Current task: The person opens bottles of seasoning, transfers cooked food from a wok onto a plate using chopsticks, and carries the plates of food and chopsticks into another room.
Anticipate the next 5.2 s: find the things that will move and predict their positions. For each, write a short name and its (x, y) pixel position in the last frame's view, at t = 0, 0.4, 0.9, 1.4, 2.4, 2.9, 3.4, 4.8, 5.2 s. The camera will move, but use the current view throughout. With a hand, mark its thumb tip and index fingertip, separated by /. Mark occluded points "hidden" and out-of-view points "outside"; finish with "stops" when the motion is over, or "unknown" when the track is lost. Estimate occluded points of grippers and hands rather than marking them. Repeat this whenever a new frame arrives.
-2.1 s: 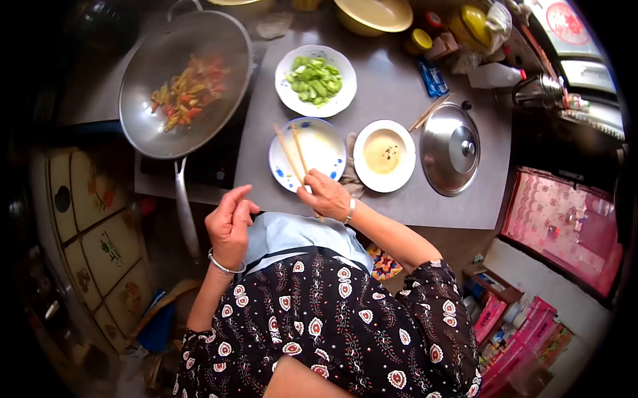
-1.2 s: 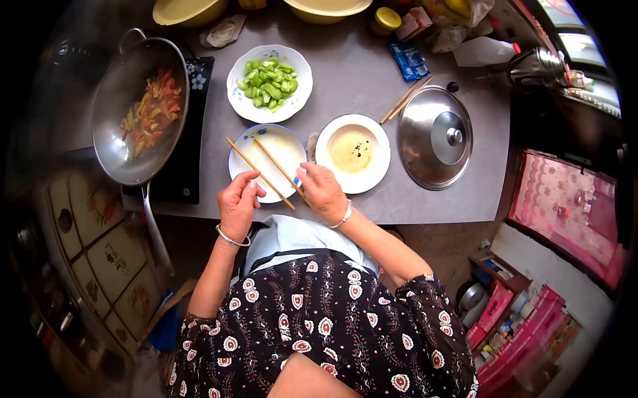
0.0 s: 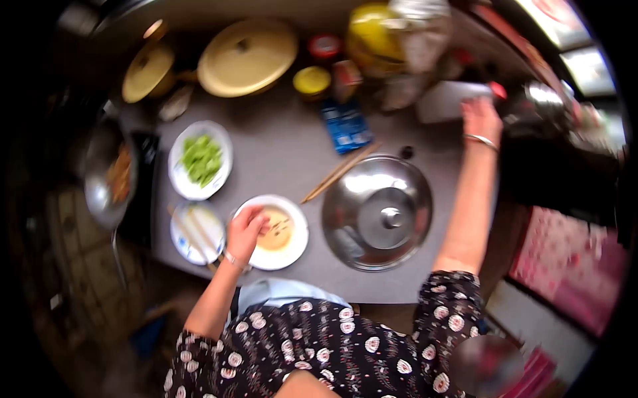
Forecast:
white plastic vinegar jug: (451, 101) (452, 107) (444, 129) (344, 172) (274, 195) (273, 194) (273, 181) stops
small red jug cap: (496, 92) (499, 93) (488, 90) (332, 114) (205, 181) (227, 173) hidden hidden hidden
white plate of sliced cucumber: (200, 160) (201, 159) (219, 155) (232, 150) stops
left hand: (261, 217)/(263, 209) (173, 167)/(162, 162) (191, 159)/(180, 155) (245, 159)/(232, 113) (189, 173)/(201, 185) (248, 206)/(245, 168) (263, 197)/(263, 161) (250, 189)/(263, 168) (249, 188)/(264, 167)
right hand: (484, 97)/(480, 95) (492, 88)/(482, 93) (487, 119)/(486, 123) (359, 159)/(367, 152) (257, 195)/(269, 182) (261, 188)/(274, 178) (238, 170)/(255, 161) (235, 162)/(251, 154) (236, 162)/(252, 152)

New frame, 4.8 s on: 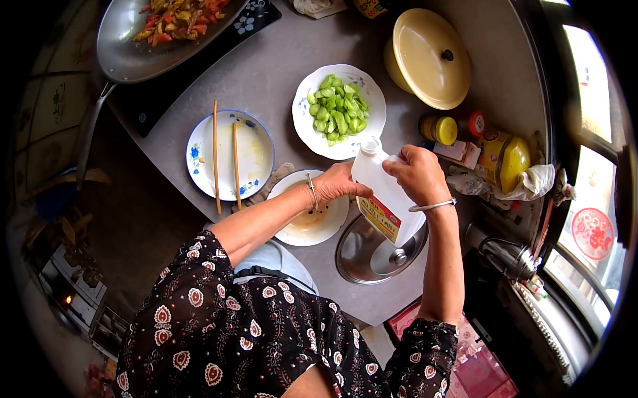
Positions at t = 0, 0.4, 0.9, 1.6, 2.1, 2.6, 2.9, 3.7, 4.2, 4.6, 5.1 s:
white plastic vinegar jug: (388, 194) (388, 194) (389, 193) (406, 211) (437, 235) (450, 240) (467, 239) (474, 220) stops
small red jug cap: hidden hidden hidden (381, 165) (384, 165) (391, 172) (394, 191) (438, 237) (460, 255) (516, 239) (509, 226)
left hand: (376, 195)/(379, 172) (376, 194)/(378, 171) (376, 192)/(380, 169) (393, 219)/(400, 175) (373, 180)/(393, 168) (391, 177)/(396, 168) (397, 200)/(401, 189) (443, 238)/(442, 228) (465, 248)/(460, 238) (447, 242)/(437, 235) unknown
right hand: (389, 165)/(400, 166) (388, 164)/(400, 164) (388, 163)/(399, 164) (426, 211)/(434, 213) (470, 253)/(468, 256) (486, 259)/(483, 262) (496, 254)/(492, 259) (497, 246)/(510, 246) (451, 262)/(472, 249) (514, 234)/(520, 233) (506, 223)/(510, 224)

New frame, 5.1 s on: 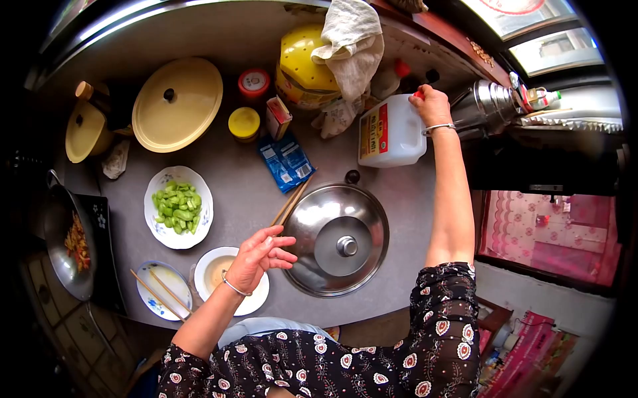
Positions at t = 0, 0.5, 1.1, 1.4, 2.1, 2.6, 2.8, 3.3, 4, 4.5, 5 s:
brown wooden chopsticks pair: (291, 204) (291, 204) (291, 204) (291, 204) (292, 206) (292, 203) (298, 203) (295, 235) (266, 226) (312, 230) (319, 153)
right hand: (410, 97)/(419, 92) (413, 103)/(422, 90) (414, 104)/(421, 91) (410, 103)/(429, 101) (287, 243)/(277, 232) (289, 243)/(277, 229) (286, 244)/(270, 231) (267, 262)/(270, 252) (232, 264)/(232, 251) (278, 233)/(281, 242) (296, 170)/(309, 162)

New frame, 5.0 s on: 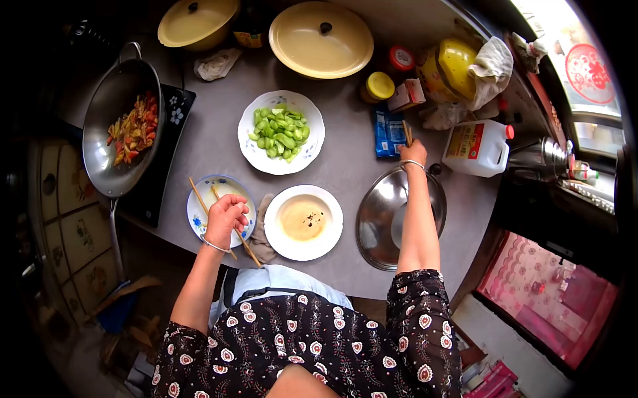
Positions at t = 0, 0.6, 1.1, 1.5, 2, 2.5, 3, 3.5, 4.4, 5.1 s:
brown wooden chopsticks pair: (409, 139) (409, 159) (405, 164) (351, 140) (337, 139) (335, 141) (337, 142) (343, 140) (343, 141) (390, 181)
blue salt packet: (390, 133) (389, 156) (366, 153) (306, 130) (299, 127) (300, 130) (305, 132) (310, 129) (310, 130) (392, 131)
left hand: (242, 204)/(245, 202) (256, 196)/(259, 194) (246, 207)/(250, 204) (232, 214)/(237, 210) (227, 217)/(232, 213) (229, 219)/(234, 215) stops
right hand: (399, 144)/(410, 142) (400, 173)/(403, 169) (396, 172)/(396, 162) (351, 143)/(342, 129) (339, 141)/(327, 129) (338, 145)/(329, 134) (341, 144)/(333, 133) (343, 144)/(337, 134) (344, 145)/(338, 135) (387, 157)/(396, 152)

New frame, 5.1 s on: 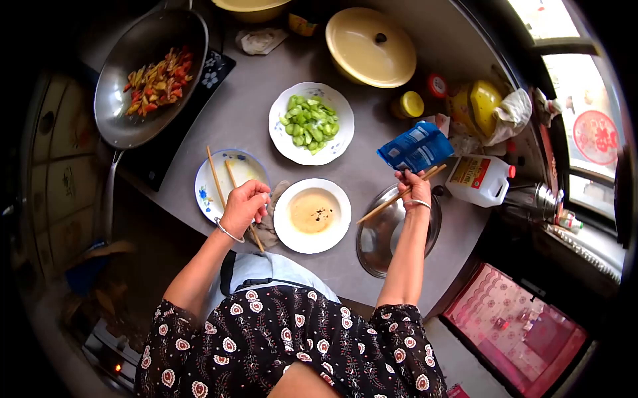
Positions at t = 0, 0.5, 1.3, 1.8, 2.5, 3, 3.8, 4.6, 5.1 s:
brown wooden chopsticks pair: (403, 193) (412, 198) (346, 153) (344, 139) (342, 135) (340, 129) (353, 145) (351, 147) (313, 151)
left hand: (266, 196)/(269, 192) (259, 192)/(263, 188) (197, 198)/(199, 193) (189, 197)/(192, 193) (187, 182)/(189, 179) (190, 183)/(190, 181) (186, 177)/(186, 167) (188, 176)/(186, 162) (238, 121)/(234, 96)
right hand: (406, 170)/(414, 167) (429, 170)/(419, 171) (335, 140)/(334, 138) (335, 128)/(333, 128) (334, 121)/(330, 124) (332, 112)/(330, 115) (347, 131)/(345, 133) (336, 137)/(342, 134) (311, 157)/(309, 144)

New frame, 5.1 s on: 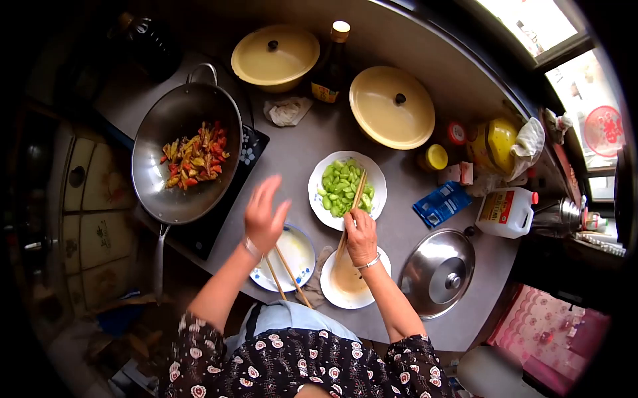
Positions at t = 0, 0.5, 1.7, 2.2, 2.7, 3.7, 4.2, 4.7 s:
dark glass bottle with yellow label: (330, 74) (331, 77) (267, 234) (255, 205) (252, 194) (296, 216) (299, 226) (308, 151)
gold bottle cap: (340, 31) (339, 31) (441, 273) (439, 273) (438, 271) (434, 251) (410, 244) (319, 100)
left hand: (284, 204)/(277, 182) (353, 56)/(340, 43) (325, 246)/(324, 229) (320, 210)/(321, 199) (321, 204)/(321, 192) (348, 220)/(348, 206) (359, 241)/(367, 224) (340, 132)/(329, 122)
right hand: (351, 225)/(349, 214) (370, 231)/(369, 218) (421, 269)/(430, 256) (421, 272)/(426, 263) (420, 271)/(423, 264) (412, 253)/(421, 238) (392, 242)/(401, 228) (363, 240)/(354, 225)

